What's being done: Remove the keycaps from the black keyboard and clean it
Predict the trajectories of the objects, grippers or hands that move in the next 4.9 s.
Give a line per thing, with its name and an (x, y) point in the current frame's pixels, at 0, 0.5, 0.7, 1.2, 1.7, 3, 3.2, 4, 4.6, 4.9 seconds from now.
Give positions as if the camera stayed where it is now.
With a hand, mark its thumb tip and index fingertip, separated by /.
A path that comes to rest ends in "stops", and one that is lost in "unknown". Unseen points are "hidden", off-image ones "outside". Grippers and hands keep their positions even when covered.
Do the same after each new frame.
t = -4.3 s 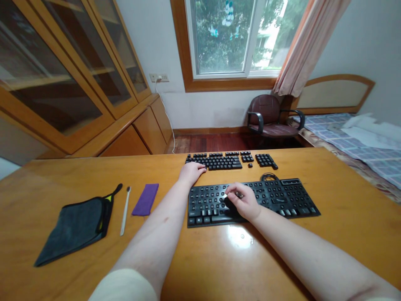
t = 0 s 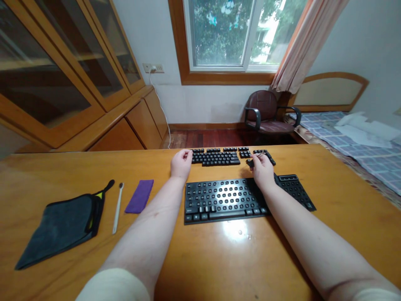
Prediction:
black wire keycap puller: (250, 164) (254, 158) (252, 159) (249, 160) (249, 160) (247, 160) (246, 160) (249, 159) (245, 157) (243, 158)
left hand: (191, 153)/(192, 155) (200, 158)/(201, 161) (199, 160)/(201, 161) (197, 162)/(202, 162) (198, 162)/(202, 162) (198, 162)/(203, 162) (198, 162)/(202, 162) (197, 160)/(201, 159) (188, 156)/(181, 149) (190, 157)/(184, 150)

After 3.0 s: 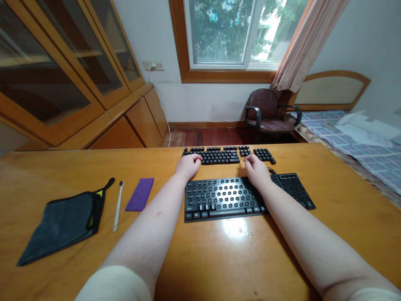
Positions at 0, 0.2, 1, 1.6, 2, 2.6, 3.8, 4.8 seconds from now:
left hand: (198, 160)/(203, 160) (198, 160)/(202, 160) (197, 158)/(201, 158) (188, 154)/(181, 148) (190, 155)/(184, 148) stops

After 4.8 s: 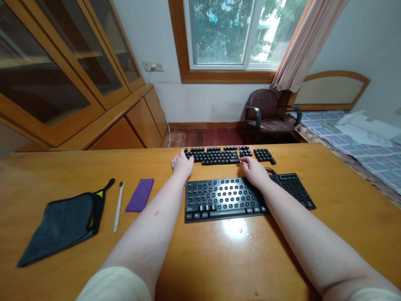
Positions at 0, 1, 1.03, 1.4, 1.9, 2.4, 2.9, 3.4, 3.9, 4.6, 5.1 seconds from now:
black wire keycap puller: (242, 158) (247, 154) (247, 152) (254, 112) (231, 146) (231, 146) (232, 147) (231, 146) (229, 147) (229, 147) (232, 146)
right hand: (243, 162)/(240, 160) (246, 159)/(245, 155) (245, 158)/(245, 153) (253, 119)/(249, 126) (231, 149)/(230, 151) (229, 150)/(229, 152) (230, 150)/(230, 152) (229, 148)/(230, 150) (229, 151)/(226, 151) (229, 150)/(228, 151) (230, 149)/(230, 151)

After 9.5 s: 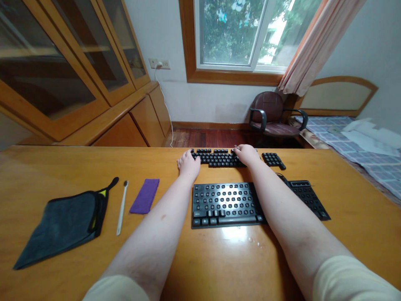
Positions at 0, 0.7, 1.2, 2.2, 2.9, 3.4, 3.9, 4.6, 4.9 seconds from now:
black wire keycap puller: (237, 148) (238, 148) (237, 148) (237, 148) (247, 146) (245, 145) (238, 150) (279, 152) (241, 187)
left hand: (197, 157)/(192, 150) (197, 157)/(192, 151) (197, 157)/(192, 150) (197, 157)/(191, 151) (197, 157)/(191, 150) (197, 157)/(192, 150) (197, 157)/(192, 150) (197, 149)/(198, 140) (223, 240)/(229, 219)
right hand: (235, 149)/(237, 153) (237, 149)/(237, 153) (236, 149)/(237, 153) (235, 150)/(237, 154) (246, 149)/(248, 152) (243, 149)/(243, 151) (236, 152)/(236, 153) (293, 137)/(263, 144) (231, 194)/(230, 198)

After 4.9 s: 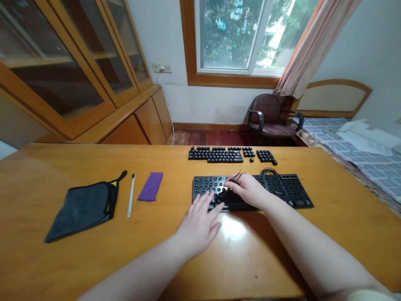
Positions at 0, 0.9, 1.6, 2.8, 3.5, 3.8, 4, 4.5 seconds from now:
black wire keycap puller: (234, 177) (224, 204) (230, 180) (234, 179) (235, 179) (235, 184) (236, 186) (241, 179)
black keycap: hidden hidden (219, 193) (218, 180) (215, 177) (214, 175) (212, 175) (201, 151)
left hand: (218, 222)/(223, 205) (222, 226)/(223, 207) (219, 220)/(223, 200) (221, 184)/(221, 180) (217, 180)/(219, 176) (217, 176)/(218, 172) (216, 176)/(218, 171) (203, 154)/(205, 151)
right hand: (225, 182)/(225, 187) (217, 205)/(217, 204) (222, 182)/(222, 185) (224, 180)/(222, 180) (225, 179)/(219, 179) (224, 183)/(218, 179) (223, 185)/(218, 181) (229, 178)/(224, 177)

